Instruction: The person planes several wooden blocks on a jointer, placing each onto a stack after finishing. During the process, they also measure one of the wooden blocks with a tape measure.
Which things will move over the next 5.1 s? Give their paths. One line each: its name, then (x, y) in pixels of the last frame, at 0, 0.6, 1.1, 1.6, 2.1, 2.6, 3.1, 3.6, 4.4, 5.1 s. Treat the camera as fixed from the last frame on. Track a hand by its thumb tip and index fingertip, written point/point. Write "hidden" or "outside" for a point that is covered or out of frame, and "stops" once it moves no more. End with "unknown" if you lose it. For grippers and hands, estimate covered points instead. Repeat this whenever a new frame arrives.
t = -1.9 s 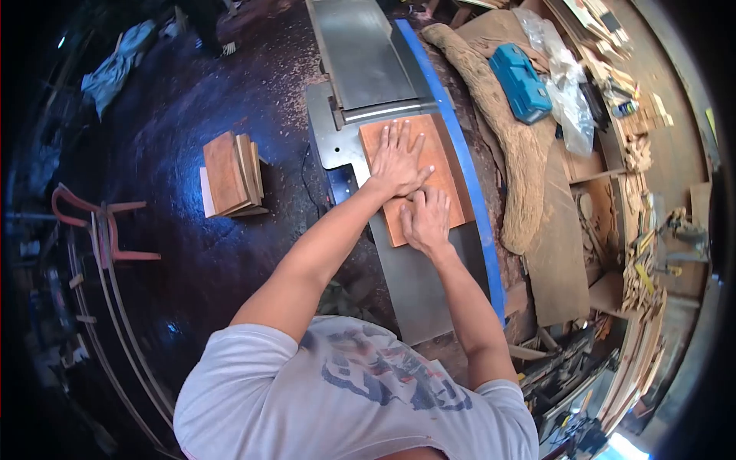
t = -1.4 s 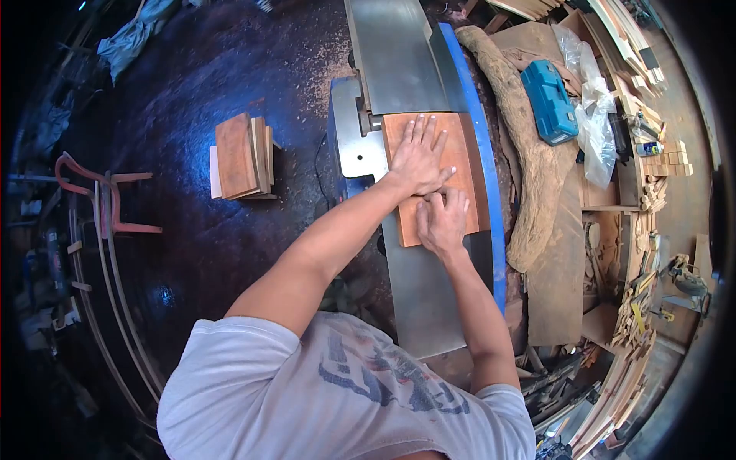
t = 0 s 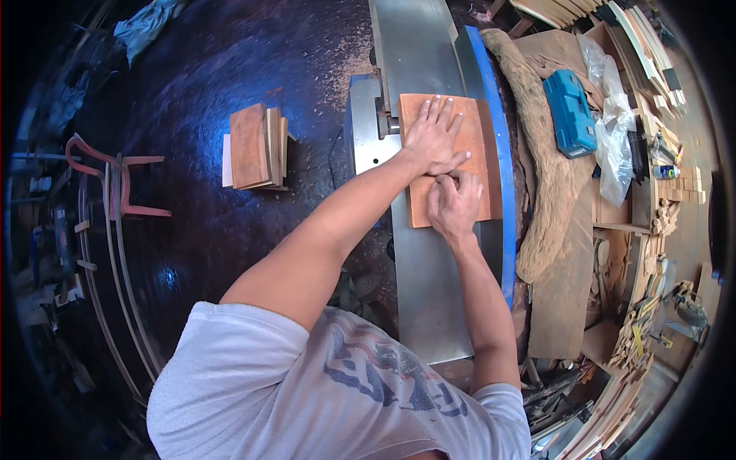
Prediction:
orange-brown wooden block with a knot: (446, 160) (445, 139) (442, 118) (439, 102) (436, 89) (434, 80) (431, 71) (413, 32) (222, 161) (303, 305)
left hand: (466, 151)/(457, 112) (465, 131)/(454, 93) (460, 109)/(449, 72) unknown
right hand: (437, 185)/(439, 179) (435, 163)/(437, 156) (431, 138)/(435, 131) (428, 121)/(433, 114) (425, 103)/(431, 98) (422, 92)/(429, 88) (420, 83)/(428, 80) (393, 37)/(403, 35) (384, 296)/(383, 287) (409, 380)/(409, 371)

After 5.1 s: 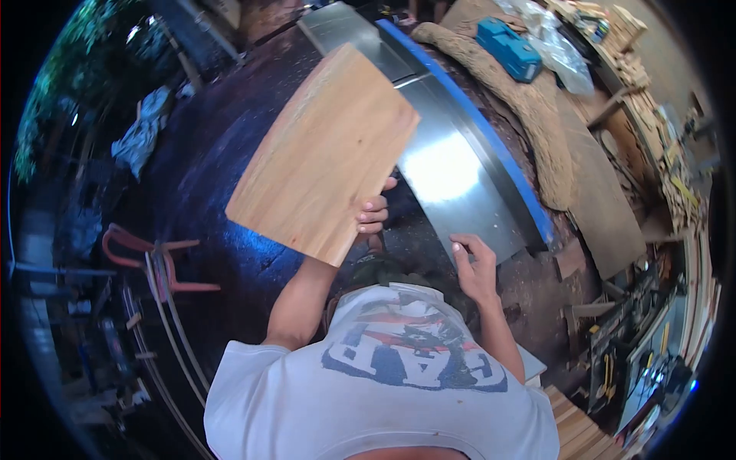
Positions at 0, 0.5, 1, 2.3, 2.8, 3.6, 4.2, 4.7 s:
orange-brown wooden block with a knot: (324, 155) (454, 139) (532, 205) (457, 113) (440, 86) (426, 75) (433, 84) (413, 63)
left hand: (343, 174)/(394, 181) (440, 152)/(448, 118) (387, 166)/(382, 146) (484, 126)/(458, 129) (454, 92)/(449, 94) (440, 80)/(432, 81) (452, 90)/(429, 94) (428, 65)/(423, 71)
right hand: (457, 246)/(454, 239) (510, 174)/(518, 126) (544, 250)/(570, 226) (475, 133)/(483, 100) (456, 111)/(454, 77) (445, 94)/(440, 64) (456, 104)/(451, 75) (431, 76)/(426, 52)

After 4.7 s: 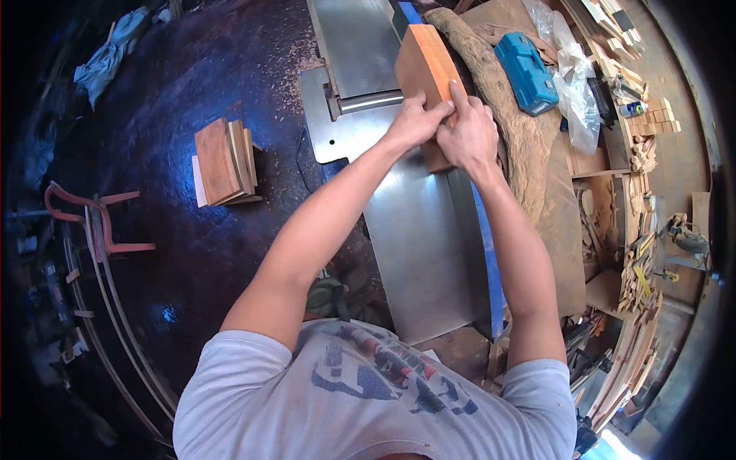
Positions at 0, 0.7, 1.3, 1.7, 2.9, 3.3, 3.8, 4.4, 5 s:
orange-brown wooden block with a knot: (429, 90) (413, 47) (398, 15) (418, 53) (496, 315) (472, 243) (464, 190) (448, 126) (435, 101)
left hand: (449, 103)/(436, 100) (423, 43)/(417, 55) (406, 10)/(401, 23) (385, 55)/(383, 53) (380, 293)/(384, 273) (504, 290)/(463, 238) (481, 216)/(451, 181) (466, 149)/(447, 112) (463, 126)/(420, 92)
right hand: (447, 121)/(454, 84) (424, 60)/(428, 29) (403, 22)/outside (439, 92)/(463, 50) (494, 375)/(526, 345) (481, 301)/(496, 274) (474, 245)/(500, 205) (458, 167)/(469, 124) (452, 140)/(459, 98)

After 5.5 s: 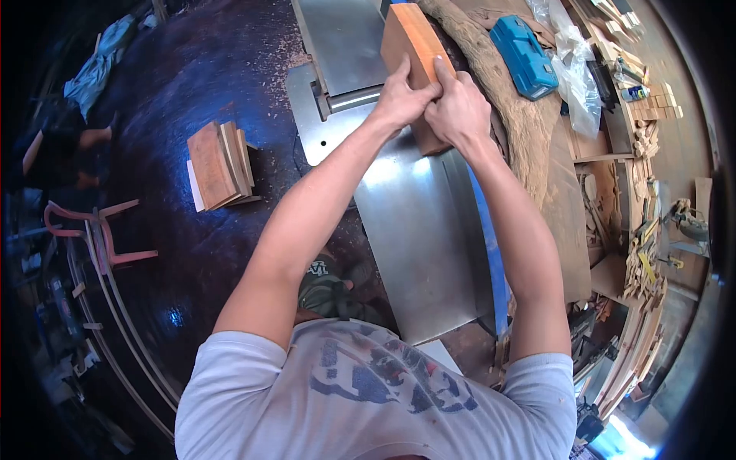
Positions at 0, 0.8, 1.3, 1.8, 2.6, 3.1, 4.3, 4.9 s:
orange-brown wooden block with a knot: (417, 69) (407, 45) (399, 35) (392, 22) (401, 83) (423, 330) (469, 241) (447, 152)
left hand: (445, 86)/(402, 61) (425, 48)/(387, 31) (416, 33)/(379, 18) (407, 13)/(388, 2) (278, 115)/(305, 99) (395, 420)/(409, 351) (454, 293)/(436, 240) (474, 174)/(433, 152)
right hand: (437, 99)/(441, 62) (420, 61)/(423, 28) (409, 45)/(416, 14) (401, 27)/(405, 2) (477, 111)/(463, 80) (469, 332)/(434, 303) (479, 291)/(499, 260) (461, 200)/(476, 154)

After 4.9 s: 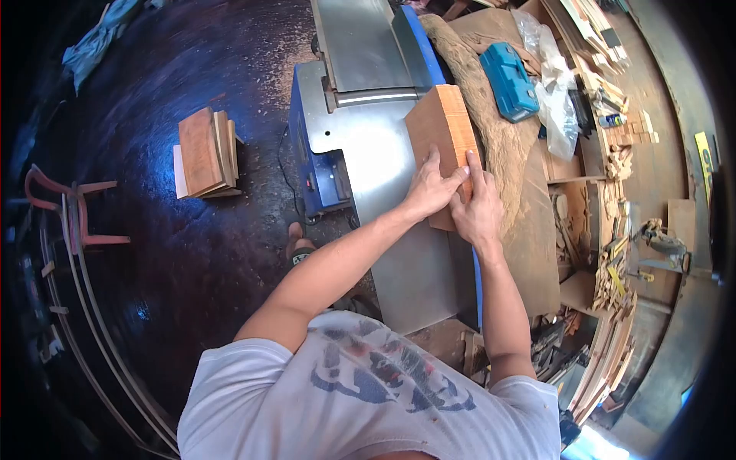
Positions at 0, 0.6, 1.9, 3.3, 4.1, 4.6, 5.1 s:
orange-brown wooden block with a knot: (444, 149) (437, 121) (424, 83) (415, 51) (407, 34) (398, 21) (365, 25)
left hand: (467, 169)/(429, 150) (458, 133)/(419, 120) (444, 85)/(421, 84) (423, 40)/(415, 49) (415, 21)/(406, 30) (412, 9)/(397, 20) (247, 107)/(258, 106)
right hand: (454, 192)/(471, 152) (446, 159)/(462, 118) (436, 111)/(447, 75) (421, 60)/(429, 36) (414, 38)/(420, 18) (406, 25)/(415, 6) (372, 18)/(389, 3)

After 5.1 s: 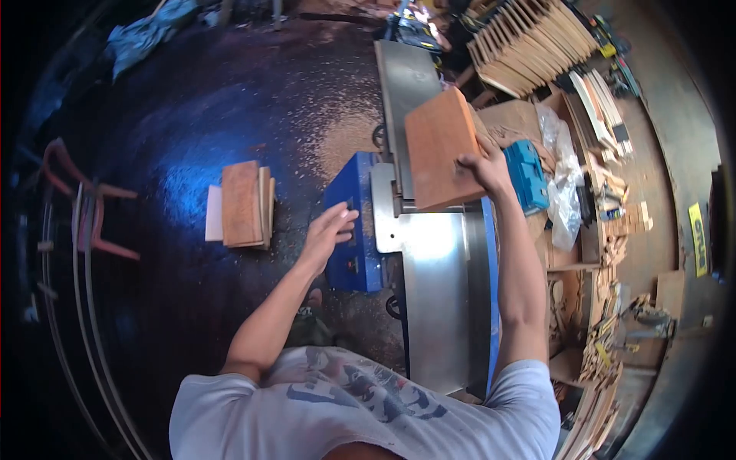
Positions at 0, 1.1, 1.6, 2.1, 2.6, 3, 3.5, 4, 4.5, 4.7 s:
orange-brown wooden block with a knot: (444, 149) (228, 252) (231, 192) (243, 229) stops
left hand: (346, 211)/(345, 205) (237, 277)/(232, 275) (239, 233)/(225, 221) (227, 295)/(223, 282) (276, 362)/(270, 353) (297, 373)/(295, 359) (330, 413)/(326, 404) outside outside/(366, 456) (381, 457)/(374, 456)
right hand: (460, 156)/(468, 135) (257, 270)/(267, 252) (265, 251)/(271, 233) (333, 438)/(340, 437) outside outside outside outside outside outside

